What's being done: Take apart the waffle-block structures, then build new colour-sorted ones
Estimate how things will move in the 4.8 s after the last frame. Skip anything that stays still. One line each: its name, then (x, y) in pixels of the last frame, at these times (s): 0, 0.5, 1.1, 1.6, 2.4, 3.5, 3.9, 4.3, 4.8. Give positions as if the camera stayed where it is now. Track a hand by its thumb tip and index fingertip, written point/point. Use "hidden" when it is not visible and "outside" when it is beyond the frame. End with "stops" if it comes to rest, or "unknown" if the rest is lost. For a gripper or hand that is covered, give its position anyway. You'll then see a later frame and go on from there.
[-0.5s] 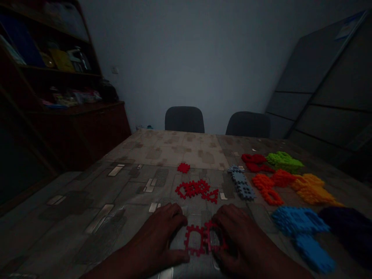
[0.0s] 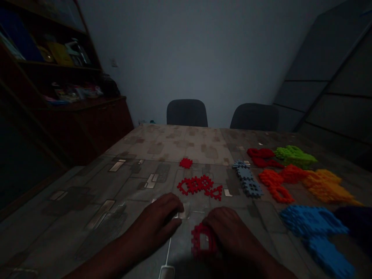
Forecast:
red four-pane window waffle piece: (195, 184) (195, 184) (195, 186) (175, 207) (175, 213) stops
red four-pane window waffle piece: (205, 182) (205, 182) (205, 182) (205, 182) (201, 181) (168, 208) (168, 206) (168, 206) (172, 211)
left hand: (181, 220)/(184, 218) (176, 208)/(182, 204) (194, 195)/(198, 174) (179, 214)/(178, 194) (197, 191)/(210, 170) (166, 224)/(178, 189) (164, 215)/(175, 184) (163, 217)/(174, 186) (170, 220)/(187, 199)
right hand: (209, 250)/(203, 232) (216, 240)/(206, 217) (226, 235)/(212, 225) (223, 230)/(212, 223) (224, 232)/(211, 222) (224, 228)/(211, 220) stops

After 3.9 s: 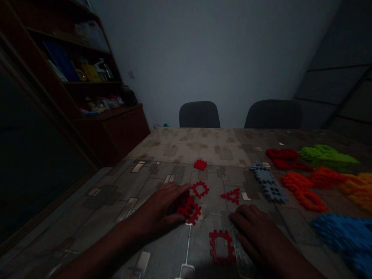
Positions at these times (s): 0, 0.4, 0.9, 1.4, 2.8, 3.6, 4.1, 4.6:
red four-pane window waffle piece: (193, 214) (193, 214) (193, 214) (190, 218) (190, 221) (192, 227) stops
red four-pane window waffle piece: (185, 206) (185, 206) (190, 211) (188, 215) (188, 217) (183, 214) (188, 222) (189, 222)
left hand: (182, 214)/(191, 185) (181, 216)/(191, 187) (189, 220)/(204, 200) (188, 234)/(197, 199) (190, 230)/(193, 194) (189, 228)/(192, 198) (181, 243)/(196, 206) (186, 241)/(197, 204)

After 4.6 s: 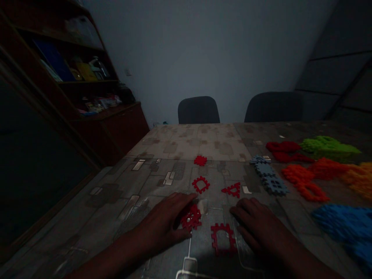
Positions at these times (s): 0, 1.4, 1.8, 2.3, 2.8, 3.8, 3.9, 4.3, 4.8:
red square waffle piece with arch opening: (201, 184) (201, 184) (201, 184) (201, 184) (201, 184) (201, 184) (201, 184) (202, 184) (221, 226)
left hand: (188, 235)/(198, 199) (192, 213)/(196, 194) (201, 193)/(202, 178) (188, 238)/(200, 202) (190, 239)/(202, 206) (187, 198)/(191, 186) (187, 191)/(191, 178) (200, 194)/(202, 170) (215, 242)/(228, 197)
right hand: (243, 225)/(230, 217) (243, 226)/(231, 218) (242, 223)/(230, 217) (244, 225)/(230, 217) (243, 224)/(230, 216) (251, 214)/(239, 213) (251, 213)/(241, 213) (250, 215)/(240, 216) (253, 213)/(243, 212)

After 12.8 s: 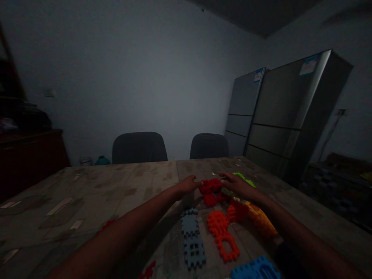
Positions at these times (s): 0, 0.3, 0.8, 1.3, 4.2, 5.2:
solid red square waffle piece: (109, 225) (109, 227) (109, 232) outside hidden hidden
left hand: (204, 183)/(201, 179) (179, 185)/(178, 179) (89, 253)/(108, 222) outside/(110, 247) (140, 219)/(146, 211) (113, 243)/(120, 235)
right hand: (219, 181)/(214, 178) (214, 186)/(210, 186) unknown

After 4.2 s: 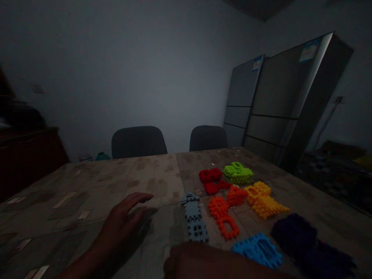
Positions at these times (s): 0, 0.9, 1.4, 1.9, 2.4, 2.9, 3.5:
left hand: (145, 206)/(151, 199) (121, 228)/(127, 222) (121, 228)/(126, 223) (120, 228)/(127, 222) (120, 229)/(128, 223) (119, 227)/(127, 223) (136, 226)/(139, 211)

